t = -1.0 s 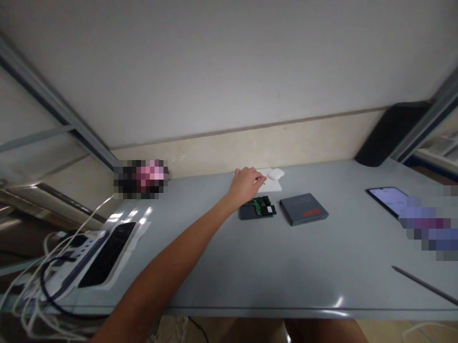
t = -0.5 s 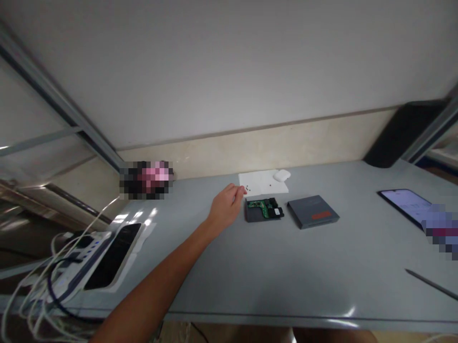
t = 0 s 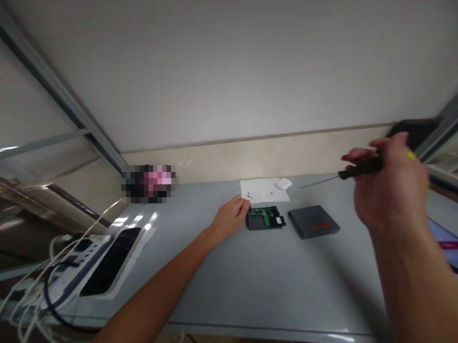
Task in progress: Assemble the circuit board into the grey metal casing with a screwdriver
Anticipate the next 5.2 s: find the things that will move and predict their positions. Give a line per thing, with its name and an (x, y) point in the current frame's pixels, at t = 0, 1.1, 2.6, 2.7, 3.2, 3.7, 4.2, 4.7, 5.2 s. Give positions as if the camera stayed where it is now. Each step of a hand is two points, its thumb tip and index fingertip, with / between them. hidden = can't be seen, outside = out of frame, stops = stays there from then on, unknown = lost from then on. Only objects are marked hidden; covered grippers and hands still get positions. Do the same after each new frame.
black and yellow screwdriver: (356, 171) (270, 192) (269, 194) (269, 194) (270, 193) (265, 192) stops
right hand: (418, 123)/(373, 144) (273, 167)/(270, 187) (270, 169)/(267, 190) (271, 169)/(268, 190) (272, 167)/(269, 190) (262, 176)/(262, 173) (264, 174)/(258, 174) (270, 172)/(267, 172) (269, 173)/(265, 173)

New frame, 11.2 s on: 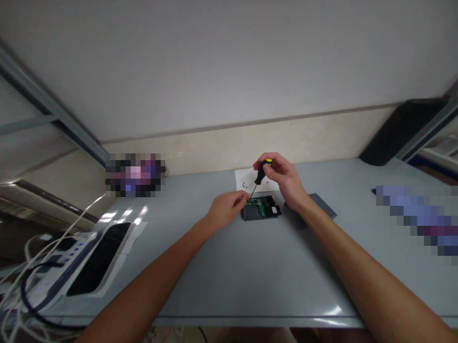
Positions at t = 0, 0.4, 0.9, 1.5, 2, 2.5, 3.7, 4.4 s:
right hand: (260, 166)/(259, 161) (261, 163)/(257, 161) (260, 163)/(256, 162) (264, 163)/(265, 165) (263, 165)/(263, 158) (266, 161)/(263, 158) (267, 160)/(261, 158) (259, 167)/(260, 163)

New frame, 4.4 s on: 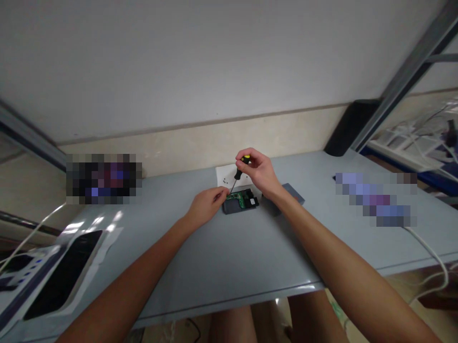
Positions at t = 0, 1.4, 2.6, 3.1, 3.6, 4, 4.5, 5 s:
black and yellow screwdriver: (238, 174) (240, 171) (236, 176) (237, 180) (240, 184) (239, 180) stops
left hand: (227, 193)/(230, 197) (226, 193)/(229, 198) (228, 195)/(230, 202) (228, 201)/(227, 207) stops
right hand: (234, 162)/(236, 159) (241, 158)/(239, 155) (234, 171)/(232, 162) (238, 171)/(234, 166) (244, 177)/(238, 175) (242, 161)/(241, 170) (244, 155)/(244, 165) (240, 160)/(236, 165)

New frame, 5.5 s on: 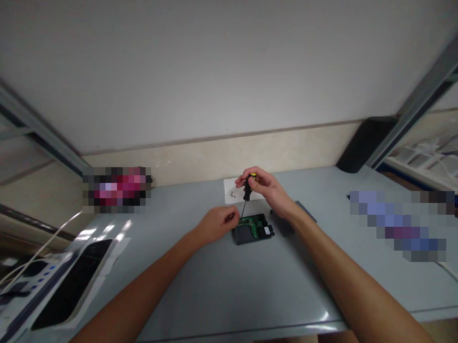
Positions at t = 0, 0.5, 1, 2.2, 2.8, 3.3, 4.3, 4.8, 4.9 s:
right hand: (246, 178)/(243, 180) (247, 180)/(247, 182) (246, 179)/(246, 181) (250, 176)/(249, 177) (251, 175)/(248, 176) (245, 188)/(246, 183) (242, 185)/(245, 185) (243, 178)/(243, 183) (239, 182)/(242, 185)

